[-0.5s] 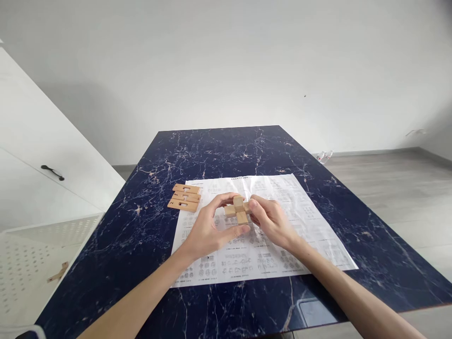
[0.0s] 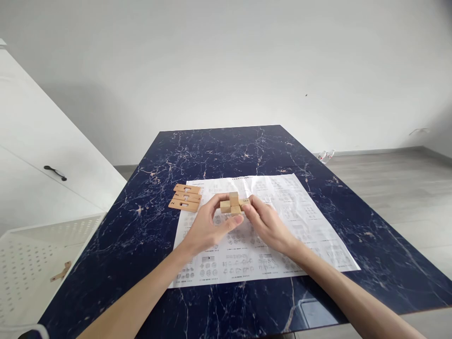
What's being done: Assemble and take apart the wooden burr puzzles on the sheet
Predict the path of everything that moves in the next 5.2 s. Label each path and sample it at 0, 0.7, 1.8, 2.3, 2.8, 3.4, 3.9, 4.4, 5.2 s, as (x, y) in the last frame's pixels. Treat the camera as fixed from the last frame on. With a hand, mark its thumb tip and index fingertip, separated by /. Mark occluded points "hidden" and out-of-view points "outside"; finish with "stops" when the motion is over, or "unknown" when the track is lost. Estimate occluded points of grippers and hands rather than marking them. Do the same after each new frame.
chunky wooden burr puzzle blocks: (232, 204) (236, 206) (234, 215) (235, 221) (235, 221) (224, 225) (226, 221) (226, 203) (236, 214)
left hand: (244, 218)/(239, 199) (246, 219)/(242, 196) (231, 198)/(234, 214) (237, 198)/(242, 230) (236, 198)/(243, 224) (229, 200)/(233, 236) (225, 197)/(238, 229) (218, 189)/(237, 201) (236, 207)/(251, 214)
right hand: (243, 203)/(252, 219) (243, 203)/(257, 219) (239, 212)/(251, 225) (239, 218)/(251, 228) (240, 217)/(248, 230) (234, 216)/(234, 226) (253, 199)/(248, 219) (243, 201)/(244, 199) (231, 230)/(231, 200)

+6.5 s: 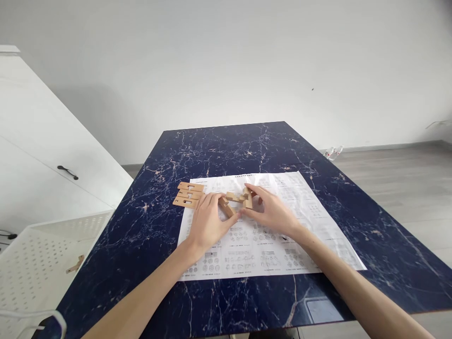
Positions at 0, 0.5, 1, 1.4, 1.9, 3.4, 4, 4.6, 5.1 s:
chunky wooden burr puzzle blocks: (235, 202) (232, 205) (235, 204) (233, 205) (232, 208) (176, 228) (176, 228) (180, 224) (183, 219)
left hand: (242, 213)/(230, 197) (241, 214)/(230, 192) (238, 214)/(233, 192) (239, 218)/(232, 193) (240, 218)/(234, 195) (191, 233)/(174, 215) (184, 245)/(163, 214) (180, 238)/(167, 220) (181, 235)/(169, 214)
right hand: (241, 208)/(243, 185) (242, 203)/(247, 182) (241, 211)/(234, 192) (239, 214)/(235, 195) (234, 218)/(233, 200) (253, 204)/(244, 196) (251, 204)/(244, 199) (250, 207)/(243, 202) (247, 212)/(241, 207)

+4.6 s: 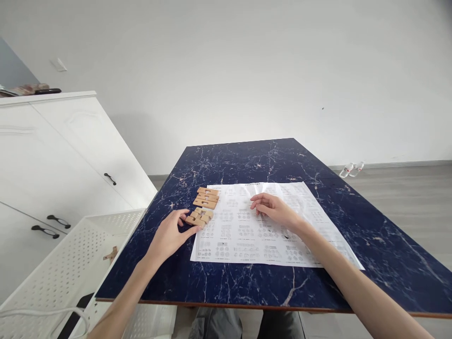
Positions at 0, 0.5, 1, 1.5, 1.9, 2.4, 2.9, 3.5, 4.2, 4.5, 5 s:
left hand: (199, 227)/(190, 213) (200, 225)/(191, 209) (186, 207)/(184, 202) (201, 190)/(202, 188) (202, 189)/(204, 192) (203, 190)/(204, 192) (201, 189)/(201, 190) (202, 190)/(202, 191) (204, 192)/(203, 196) stops

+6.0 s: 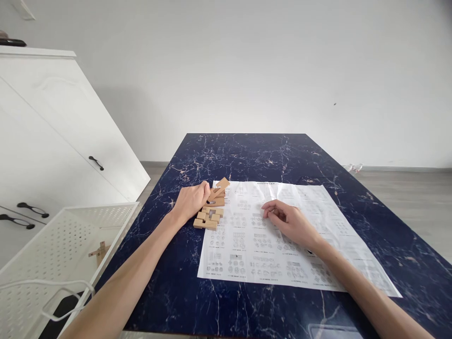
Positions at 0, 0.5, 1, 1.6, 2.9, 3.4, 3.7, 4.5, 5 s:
flat slotted wooden plank: (219, 188) (218, 187) (210, 181) (268, 192) (255, 192) (255, 195) (254, 208) hidden hidden
flat slotted wooden plank: (217, 195) (216, 194) (210, 189) (271, 203) (275, 204) (279, 198) (278, 199) (283, 198) (275, 195)
flat slotted wooden plank: (215, 202) (214, 201) (209, 195) (267, 212) (277, 216) (282, 214) (285, 213) (287, 216) (289, 212)
left hand: (207, 186)/(206, 193) (206, 185)/(204, 193) (199, 180)/(199, 190) (252, 189)/(247, 206) (261, 195)/(257, 200) (254, 199)/(256, 202) (254, 205)/(254, 210) (278, 203)/(276, 216) (273, 198)/(272, 210)
right hand: (268, 214)/(263, 212) (268, 213)/(262, 212) (269, 213)/(263, 213) (265, 215)/(262, 219) (275, 195)/(277, 210) (282, 191)/(278, 207) (284, 189)/(280, 204) (285, 192)/(280, 207) (285, 193)/(279, 204)

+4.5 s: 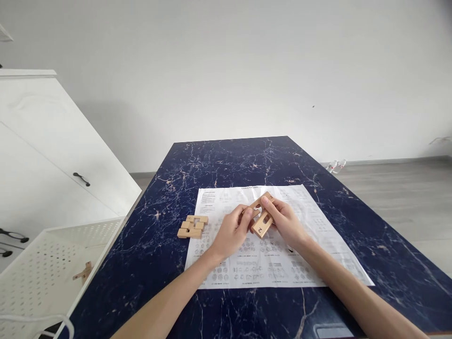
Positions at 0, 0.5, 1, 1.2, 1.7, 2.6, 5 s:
flat slotted wooden plank: (259, 204) (251, 202) (239, 198) (241, 198) (246, 203) stops
flat slotted wooden plank: (265, 221) (266, 217) (260, 191) (259, 190) (255, 193) (253, 193) (247, 200)
left hand: (255, 209)/(256, 221) (250, 205)/(252, 216) (238, 198)/(244, 208) (239, 198)/(244, 208) (245, 204)/(247, 215) (242, 202)/(242, 216) (247, 203)/(244, 219)
right hand: (262, 198)/(261, 213) (262, 199)/(259, 210) (266, 196)/(260, 188) (266, 196)/(260, 187) (261, 202)/(256, 189) (260, 204)/(254, 192) (257, 212)/(248, 200)

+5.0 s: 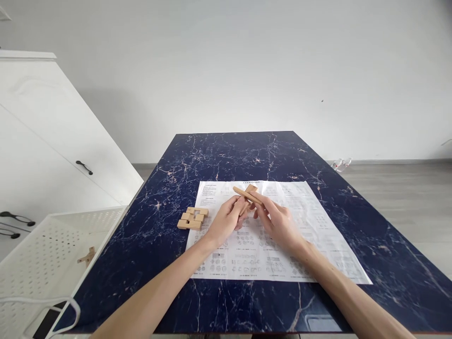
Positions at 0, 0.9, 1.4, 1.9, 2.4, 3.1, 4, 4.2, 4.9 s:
flat slotted wooden plank: (246, 207) (246, 207) (246, 207) (252, 202) (261, 186) (253, 197) (250, 198) (249, 198) (252, 192)
flat slotted wooden plank: (246, 198) (233, 190) (235, 192) (235, 191) (236, 194) (239, 200) (248, 201) stops
flat slotted wooden plank: (247, 195) (233, 188) (235, 190) (234, 190) (237, 190) (238, 192) (251, 194) (251, 195) (257, 189)
left hand: (247, 197)/(243, 214) (234, 190)/(233, 206) (236, 191)/(232, 209) (234, 191)/(232, 208) (236, 193)/(234, 206) (240, 193)/(238, 209) (245, 196)/(243, 213) (246, 197)/(242, 216) (249, 200)/(244, 211)
right hand: (258, 207)/(248, 194) (252, 209)/(249, 194) (250, 213)/(246, 206) (256, 203)/(256, 207) (268, 193)/(261, 194) (263, 199)/(260, 200) (260, 201)/(260, 201) (260, 200)/(259, 201) (264, 198)/(264, 202)

